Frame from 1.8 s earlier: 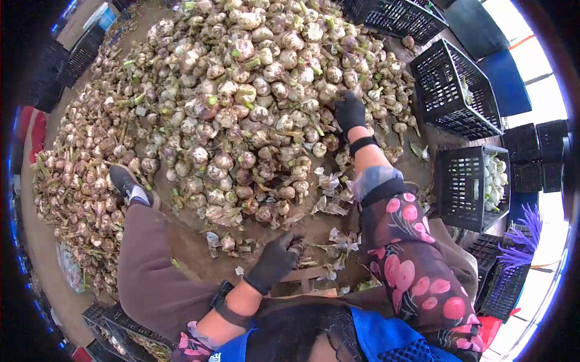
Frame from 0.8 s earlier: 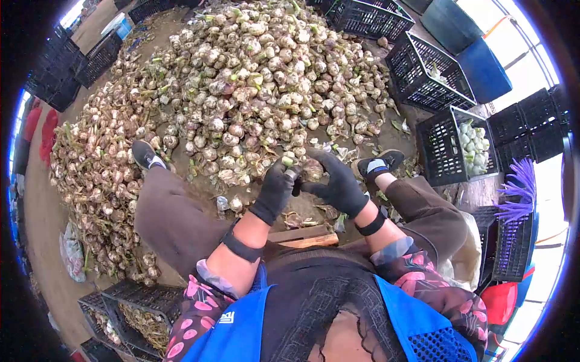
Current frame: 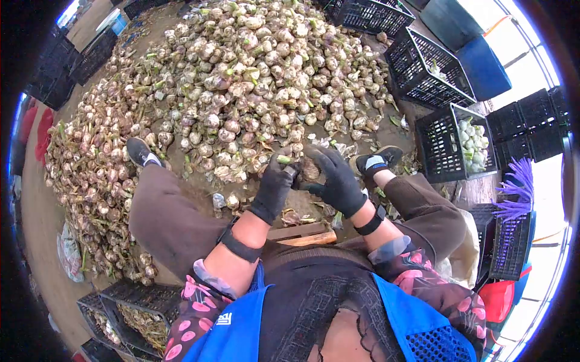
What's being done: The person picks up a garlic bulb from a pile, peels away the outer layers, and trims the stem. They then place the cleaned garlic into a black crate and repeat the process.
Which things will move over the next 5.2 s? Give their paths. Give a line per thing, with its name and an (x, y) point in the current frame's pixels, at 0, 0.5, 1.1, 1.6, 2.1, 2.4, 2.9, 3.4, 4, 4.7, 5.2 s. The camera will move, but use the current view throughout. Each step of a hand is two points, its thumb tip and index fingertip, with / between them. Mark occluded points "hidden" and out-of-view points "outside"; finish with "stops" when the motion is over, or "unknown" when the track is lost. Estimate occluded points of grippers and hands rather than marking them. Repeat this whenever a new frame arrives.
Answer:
garlic bulb: (309, 168) (310, 173) (312, 171) (314, 178) (318, 187) (327, 181) (319, 166) (303, 170) (304, 174) (307, 177) (300, 170)
small knife: hidden (293, 172) (289, 174) (299, 183) hidden hidden hidden hidden hidden (297, 189) (290, 184)
left hand: (295, 161)/(296, 153) (300, 167)/(302, 165) (292, 174)/(298, 148) (303, 182)/(312, 160) (298, 181)/(300, 170) (284, 185)/(283, 181) (307, 180)/(312, 160) (305, 191)/(296, 157) (305, 191)/(304, 162) (305, 195)/(308, 167) (296, 182)/(304, 165)
right hand: (306, 186)/(309, 149) (311, 173)/(308, 157) (316, 159)/(309, 150) (320, 157)/(316, 156) (318, 168)/(313, 171) (333, 166)/(317, 162) (332, 162)/(325, 152) (305, 181)/(316, 182) (315, 178)/(323, 181) (329, 167)/(328, 174) (339, 161)/(335, 155)

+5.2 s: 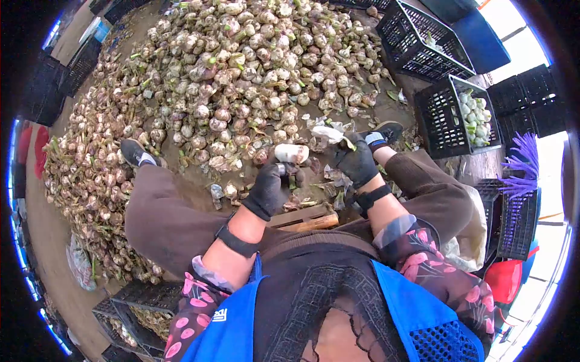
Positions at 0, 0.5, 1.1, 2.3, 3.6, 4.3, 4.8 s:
garlic bulb: (291, 154) (292, 152) (297, 154) (302, 156) (328, 156) (340, 142) (386, 141)
small knife: (282, 169) (289, 173) (296, 175) hidden hidden (318, 172) (316, 180)
left hand: (288, 167)/(295, 147) (296, 169)/(298, 143) (302, 174)/(299, 147) (296, 175)/(285, 139) (302, 172)/(308, 137) (322, 165)/(328, 154) (318, 181)/(324, 174)
right hand: (334, 141)/(329, 134) (305, 155)/(316, 146) (307, 161)/(318, 156) (306, 158)/(304, 145) (340, 135)/(322, 132) (358, 136)/(334, 136) (393, 129)/(384, 128)

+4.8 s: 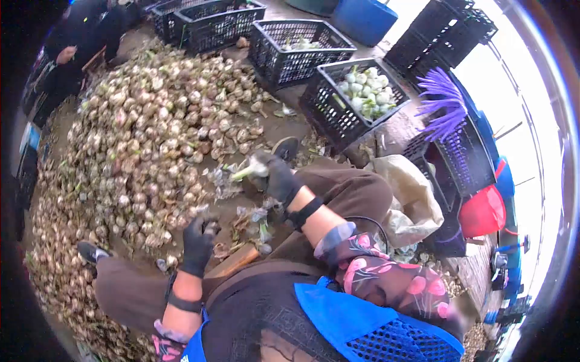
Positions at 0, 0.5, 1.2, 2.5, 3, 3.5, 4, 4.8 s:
garlic bulb: hidden hidden (170, 224) (169, 245) (177, 223) (171, 224) (173, 227) (182, 216)
small knife: (210, 228) (237, 257) (189, 236) (155, 240) (178, 234) (160, 237) (170, 244) (176, 240)
left hand: (212, 229)/(215, 220) (242, 259)/(244, 245) (186, 237)/(185, 235) (151, 234)/(163, 230) (178, 232)/(178, 227) (161, 231)/(165, 220) (168, 235)/(156, 210) (188, 243)/(176, 224)
right hand: (257, 153)/(251, 156) (220, 200)/(222, 191) (175, 234)/(172, 227) (161, 237)/(168, 233) (170, 237)/(169, 220) (180, 237)/(167, 211) (177, 216)/(170, 214) (183, 204)/(180, 203)

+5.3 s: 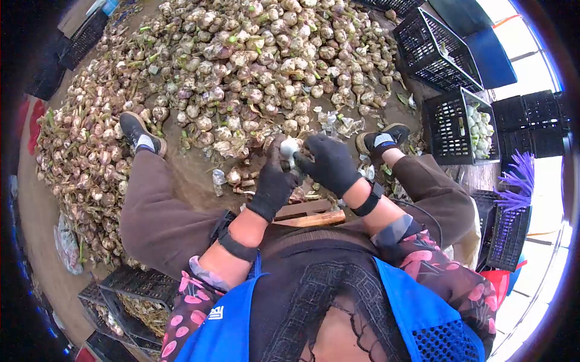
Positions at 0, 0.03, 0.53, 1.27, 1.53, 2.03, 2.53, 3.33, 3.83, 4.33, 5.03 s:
garlic bulb: (290, 148) (289, 148) (320, 162) (378, 147) hidden hidden hidden hidden hidden hidden hidden
garlic bulb: hidden hidden hidden hidden hidden hidden (251, 105) (262, 131) (296, 141) (307, 140) (343, 143)
small knife: (285, 166) (284, 165) (306, 183) (331, 196) (348, 215) (308, 186) (261, 166) hidden hidden hidden hidden
left hand: (296, 170)/(284, 138) (294, 170)/(284, 137) (308, 183)/(315, 140) (339, 196)/(347, 178) (352, 218)/(364, 199) (309, 186)/(324, 164) (260, 160)/(266, 144) (262, 152)/(253, 129) (279, 135)/(286, 138) (294, 140)/(284, 114) (307, 150)/(312, 141)
right hand: (299, 155)/(308, 147) (297, 157)/(308, 150) (331, 132)/(334, 132) (381, 150)/(382, 137) (422, 126)/(420, 117) (236, 196)/(225, 187) (251, 111)/(250, 104) (263, 135)/(264, 120) (300, 165)/(302, 127) (307, 161)/(314, 125) (351, 136)/(336, 133)

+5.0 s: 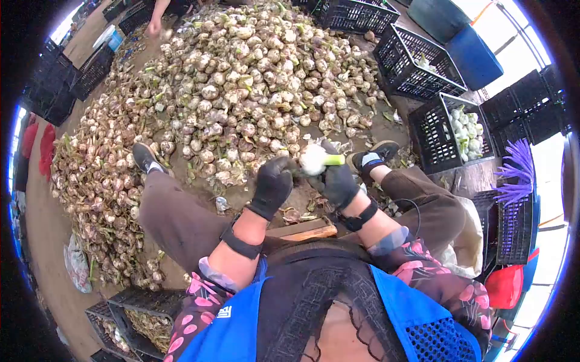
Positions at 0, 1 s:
garlic bulb: (314, 159) (296, 159)
left hand: (288, 170)/(293, 163) (297, 177)/(283, 147)

